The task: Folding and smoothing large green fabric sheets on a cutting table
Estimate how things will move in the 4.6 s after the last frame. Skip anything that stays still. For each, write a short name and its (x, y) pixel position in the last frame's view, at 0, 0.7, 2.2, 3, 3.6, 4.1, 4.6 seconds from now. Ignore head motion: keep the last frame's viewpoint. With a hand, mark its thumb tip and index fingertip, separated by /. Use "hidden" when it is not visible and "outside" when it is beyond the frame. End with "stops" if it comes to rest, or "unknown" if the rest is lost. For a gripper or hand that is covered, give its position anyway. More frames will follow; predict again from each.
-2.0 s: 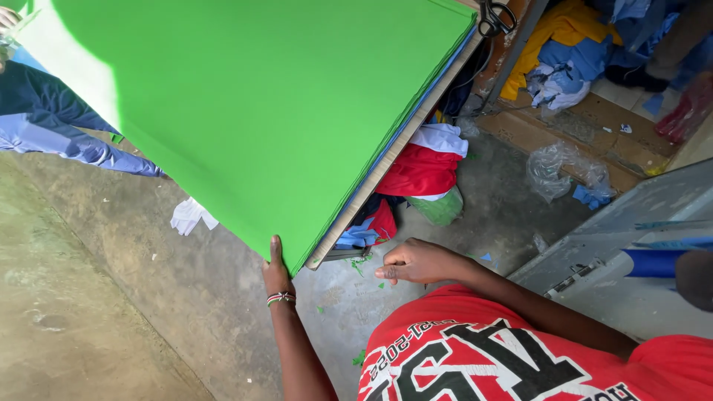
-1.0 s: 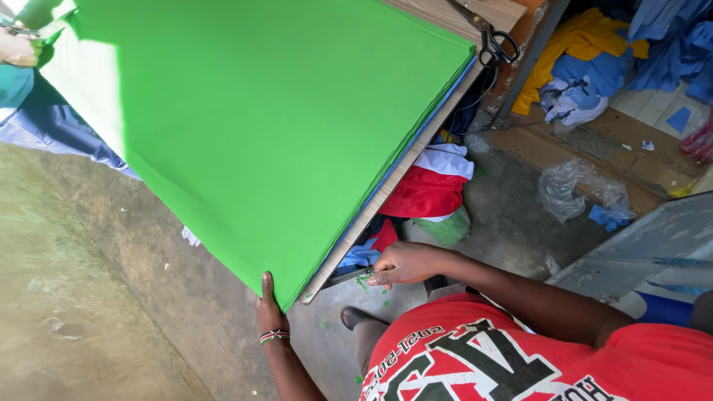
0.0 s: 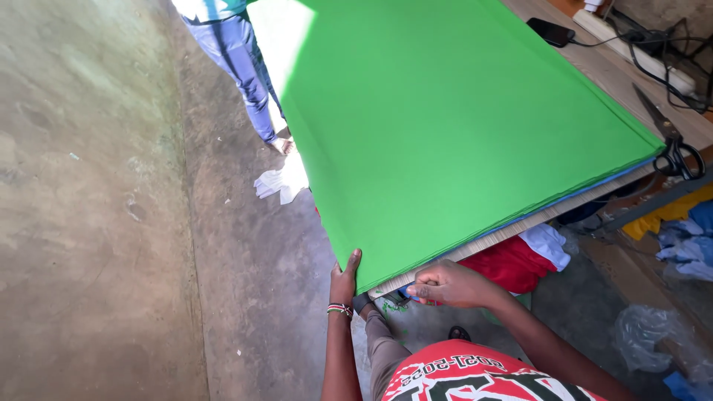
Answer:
right hand: (411, 295)/(422, 304) (436, 306)/(449, 320) (445, 308)/(459, 322) (456, 304)/(463, 320) (425, 292)/(433, 309) (454, 317)/(461, 333) (484, 302)/(490, 321)

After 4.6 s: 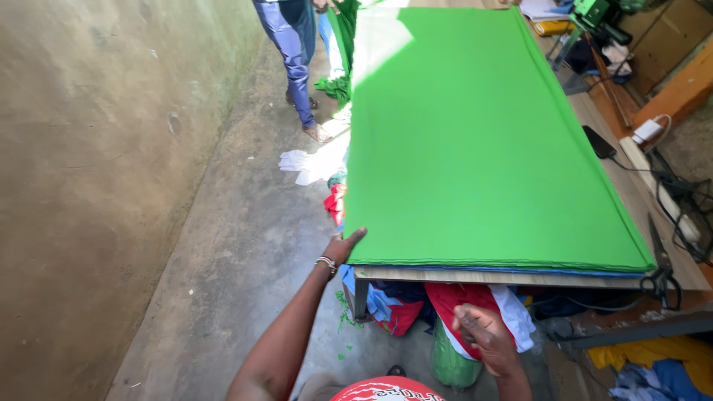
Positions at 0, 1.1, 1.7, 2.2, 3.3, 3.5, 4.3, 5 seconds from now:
large green fabric sheet: (341, 39) (341, 39) (341, 39) (301, 198) (275, 249) (268, 265) (239, 222) (279, 247)
right hand: (459, 310)/(456, 330) outside (217, 399)/outside (341, 182)/(326, 185) (271, 350)/(268, 333) (300, 376)/(302, 353) (226, 360)/(235, 346) (359, 374)/(342, 357)

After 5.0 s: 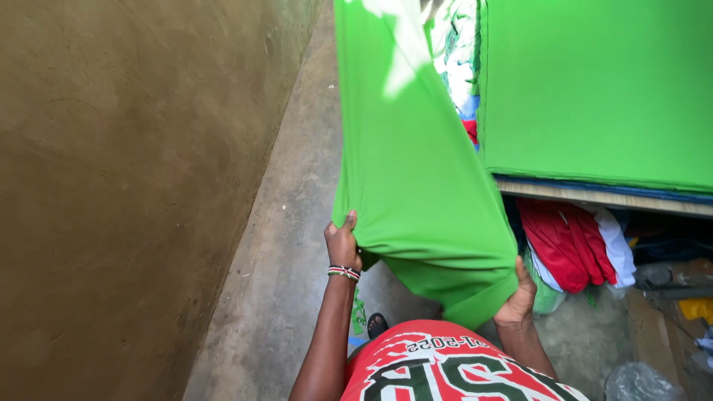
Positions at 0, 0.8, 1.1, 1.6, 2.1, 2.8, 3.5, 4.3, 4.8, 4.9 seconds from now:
large green fabric sheet: (412, 156) (397, 166) (420, 140) (386, 133) (408, 145) (415, 168) (404, 130) (385, 106) (385, 140) (384, 141)
left hand: (355, 215)/(353, 211) (381, 211)/(380, 201) (424, 245)/(422, 225) (326, 264)/(327, 220) (418, 216)/(412, 216) (388, 217)/(388, 213) (424, 206)/(419, 199) (403, 205)/(407, 208) (398, 224)/(403, 216) (397, 225)/(402, 219)
right hand: (516, 262)/(492, 248) (446, 259)/(439, 260) (428, 223)/(425, 221) (455, 218)/(438, 212) (464, 261)/(459, 255) (454, 240)/(459, 239) (432, 224)/(437, 220) (416, 222)/(410, 217) (411, 234)/(406, 234) (409, 237)/(405, 239)

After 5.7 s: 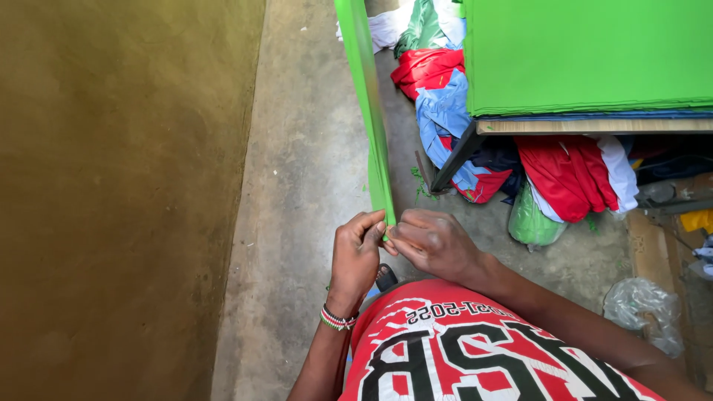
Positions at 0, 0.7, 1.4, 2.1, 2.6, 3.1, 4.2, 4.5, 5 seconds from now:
large green fabric sheet: (367, 100) (374, 110) (244, 107) (211, 75) outside outside outside outside outside
left hand: (378, 221)/(387, 211) (378, 215)/(378, 232) outside unknown
right hand: (390, 234)/(402, 244) (405, 203)/(399, 199) (389, 253)/(380, 254) (476, 214)/(473, 210) (692, 110)/(688, 108) outside outside outside outside

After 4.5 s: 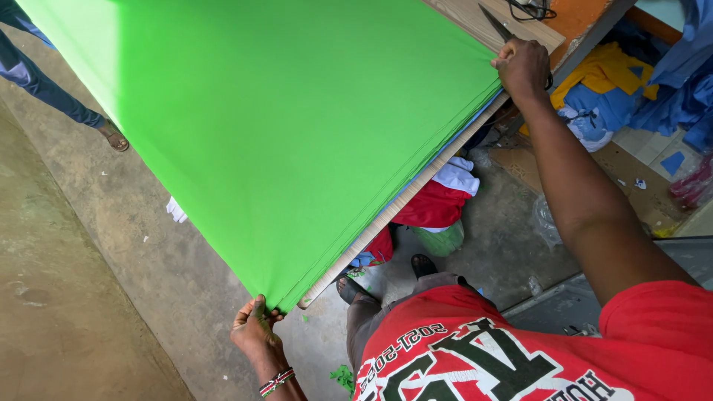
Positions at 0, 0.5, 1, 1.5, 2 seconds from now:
large green fabric sheet: (273, 111) (284, 121) (290, 131) (309, 132) (298, 108)
left hand: (260, 297)/(258, 301) (263, 302)/(261, 306) (263, 302)/(262, 307) (250, 244)/(221, 244) (271, 241)/(239, 236)
right hand: (493, 62)/(501, 60) (503, 69)/(505, 64) (509, 71)/(508, 66) (503, 65)/(511, 60) (501, 66)/(504, 58)

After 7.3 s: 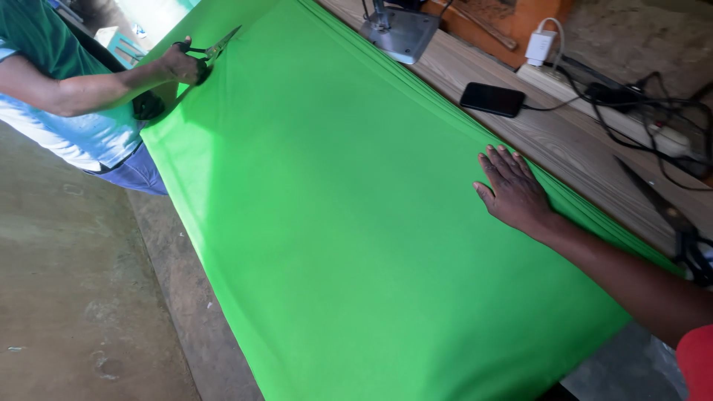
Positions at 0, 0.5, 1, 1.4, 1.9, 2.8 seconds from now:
large green fabric sheet: (373, 212) (373, 245) (373, 260) (367, 251) (363, 225) (362, 214)
right hand: (473, 185)/(481, 157) (593, 223)/(613, 196) (632, 231)/(626, 225) (632, 233)/(628, 227) (618, 225)/(610, 201) (473, 111)/(480, 114)

